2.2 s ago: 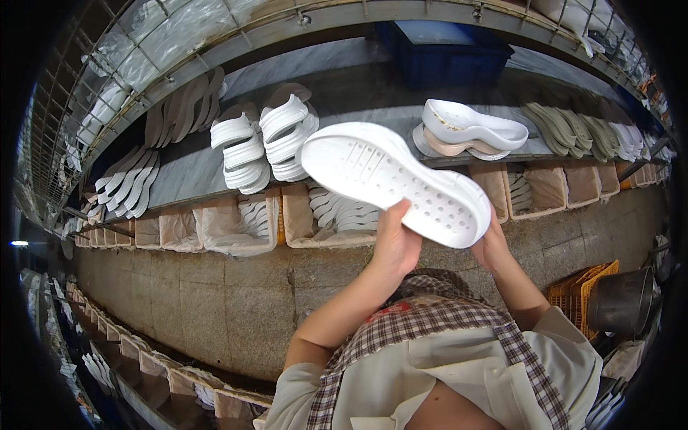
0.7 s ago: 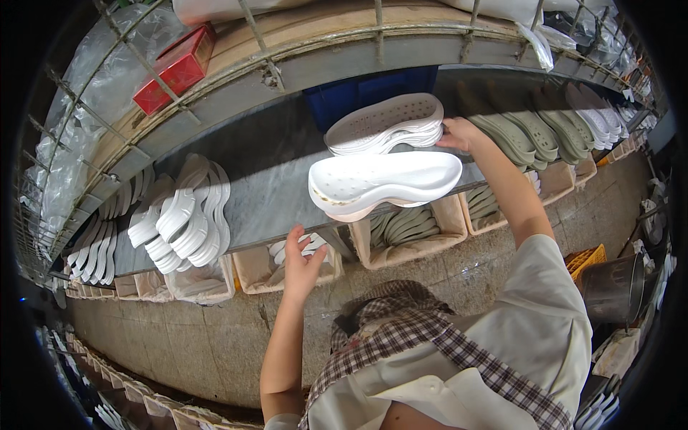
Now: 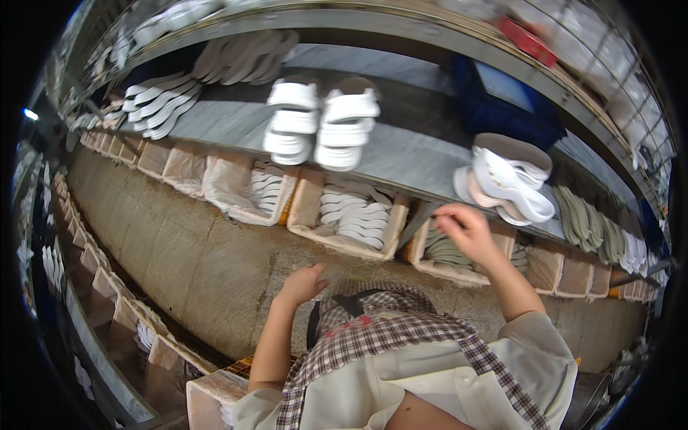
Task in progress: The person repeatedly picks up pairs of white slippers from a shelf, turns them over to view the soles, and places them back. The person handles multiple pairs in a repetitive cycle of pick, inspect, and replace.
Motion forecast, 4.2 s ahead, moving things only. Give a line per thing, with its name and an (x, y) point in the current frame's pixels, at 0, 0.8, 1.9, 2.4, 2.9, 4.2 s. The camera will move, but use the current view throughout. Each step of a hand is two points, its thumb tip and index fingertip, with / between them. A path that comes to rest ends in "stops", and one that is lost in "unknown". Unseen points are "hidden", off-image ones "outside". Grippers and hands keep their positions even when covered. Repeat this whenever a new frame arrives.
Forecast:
stack of four white soles with grey treads: (269, 58) (269, 58) (293, 59) (294, 55) (229, 133) (122, 195)
left hand: (327, 281)/(324, 264) (235, 291)/(231, 280) (179, 250)/(180, 242) (188, 242)/(190, 236) (189, 164)/(193, 147) (115, 203)/(126, 194)
right hand: (441, 223)/(435, 215) (294, 99)/(307, 101) (295, 62)/(305, 68) (281, 67)/(296, 67) (211, 163)/(244, 151) (123, 183)/(133, 191)

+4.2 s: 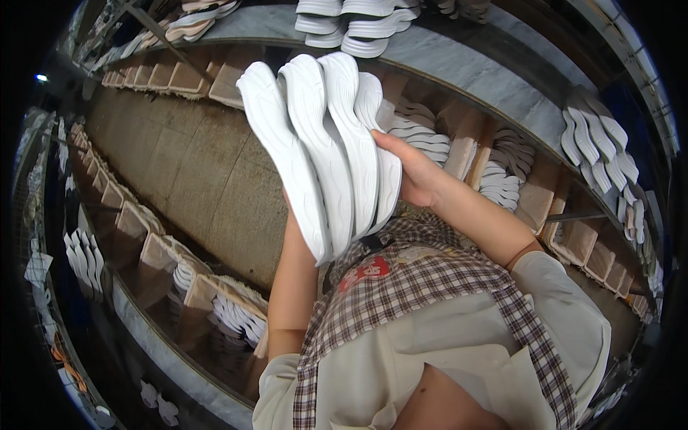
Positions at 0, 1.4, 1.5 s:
stack of four white soles with grey treads: (323, 150) (324, 177) (325, 175)
left hand: (293, 163)/(317, 145) (306, 164)/(334, 156) (314, 167)/(337, 156)
right hand: (371, 133)/(351, 144) (369, 145)/(348, 187) (370, 144)/(349, 187)

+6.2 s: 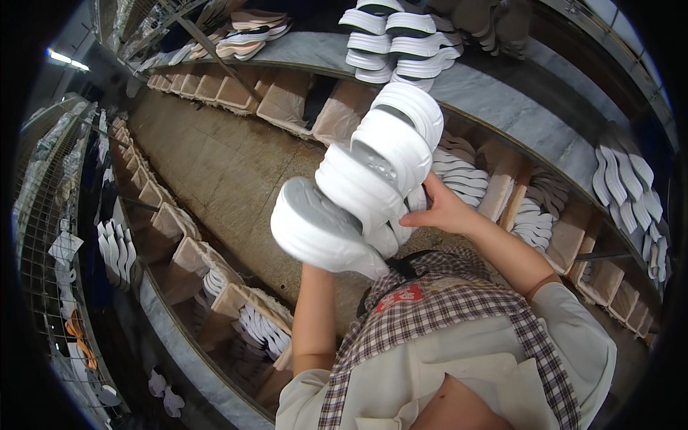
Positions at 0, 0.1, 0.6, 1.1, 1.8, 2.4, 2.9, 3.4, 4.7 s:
stack of four white soles with grey treads: (363, 181) (365, 182) (386, 180) (369, 192) (362, 201) (418, 151) (363, 200) (416, 178) (417, 176)
right hand: (402, 223)/(402, 164) (403, 221)/(399, 162) (405, 188)/(400, 149) (444, 163)/(414, 159) (444, 219)/(419, 184) (466, 151)/(425, 146) (424, 192)/(400, 167) (449, 183)/(419, 180) (451, 191)/(414, 181)

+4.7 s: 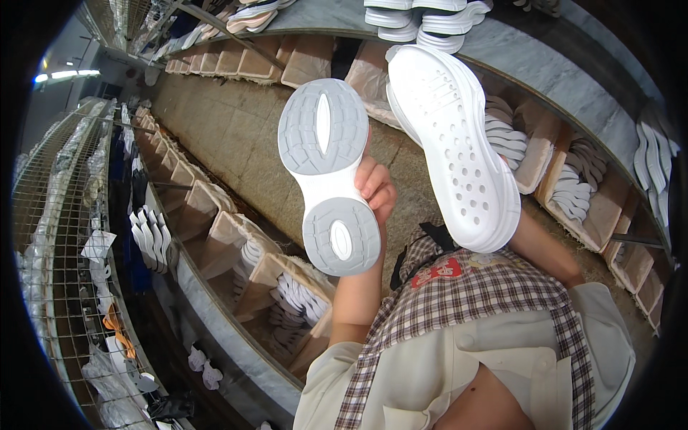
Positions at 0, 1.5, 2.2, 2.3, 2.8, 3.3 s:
stack of four white soles with grey treads: (454, 145) (477, 156) (577, 112) (586, 104) (591, 88) (591, 88)
left hand: (331, 162)/(370, 125) (421, 142)/(433, 125) (579, 79)/(577, 70) (587, 66)/(586, 63) (539, 7)/(533, 11) (543, 3)/(534, 1)
right hand: (491, 161)/(450, 149) (524, 176)/(493, 143) (588, 138)/(579, 122) (596, 125)/(588, 114) (610, 141)/(610, 133) (556, 188)/(553, 179)

